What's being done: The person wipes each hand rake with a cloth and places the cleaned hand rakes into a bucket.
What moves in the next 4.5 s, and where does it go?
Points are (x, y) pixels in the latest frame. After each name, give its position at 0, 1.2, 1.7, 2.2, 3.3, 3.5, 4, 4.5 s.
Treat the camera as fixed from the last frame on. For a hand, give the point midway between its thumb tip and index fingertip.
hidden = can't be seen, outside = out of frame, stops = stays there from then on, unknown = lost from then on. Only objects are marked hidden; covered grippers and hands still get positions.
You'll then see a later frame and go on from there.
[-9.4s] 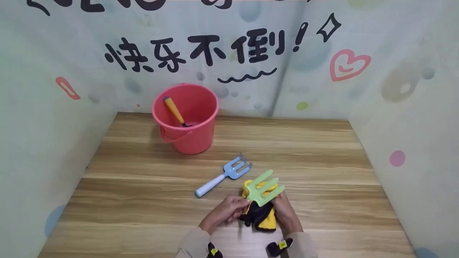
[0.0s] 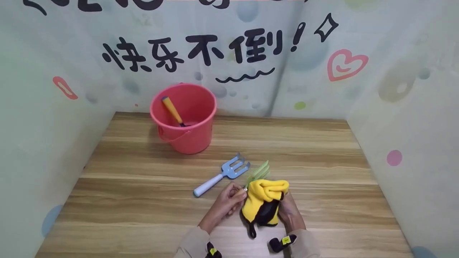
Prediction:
green hand rake with wooden handle: (248, 186) (245, 193) (236, 184) (242, 184) (247, 191) (247, 191) (247, 191) (243, 187)
yellow and black cloth: (264, 203) (273, 188) (284, 185) hidden (267, 192) (269, 191) (269, 195) (269, 199)
left hand: (244, 187) (239, 195) (230, 186) (236, 188) (241, 194) (241, 194) (240, 193) (238, 190)
right hand: (267, 178) (279, 175) (289, 169) unknown

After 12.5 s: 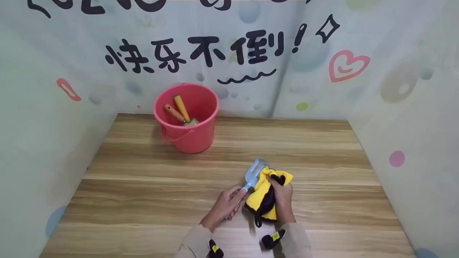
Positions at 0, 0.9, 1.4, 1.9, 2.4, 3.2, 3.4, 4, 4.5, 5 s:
right hand: (268, 172) (275, 172) (255, 178) (259, 175) (271, 173) (279, 169) (282, 169) (265, 179) (265, 180) (269, 175)

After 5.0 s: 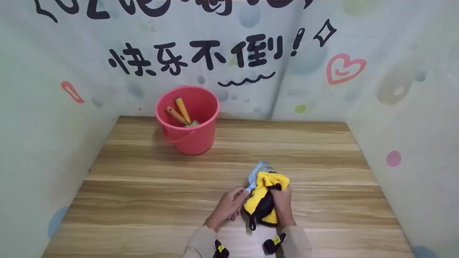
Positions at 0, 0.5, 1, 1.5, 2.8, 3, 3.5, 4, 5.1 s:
yellow and black cloth: (265, 199) (267, 195) (270, 194) (278, 195) (265, 195) (266, 193) (272, 192) (270, 195) (266, 195)
right hand: (269, 175) (271, 174) (275, 172) (282, 170) (268, 171) (270, 170) (279, 171) (275, 171) (270, 171)

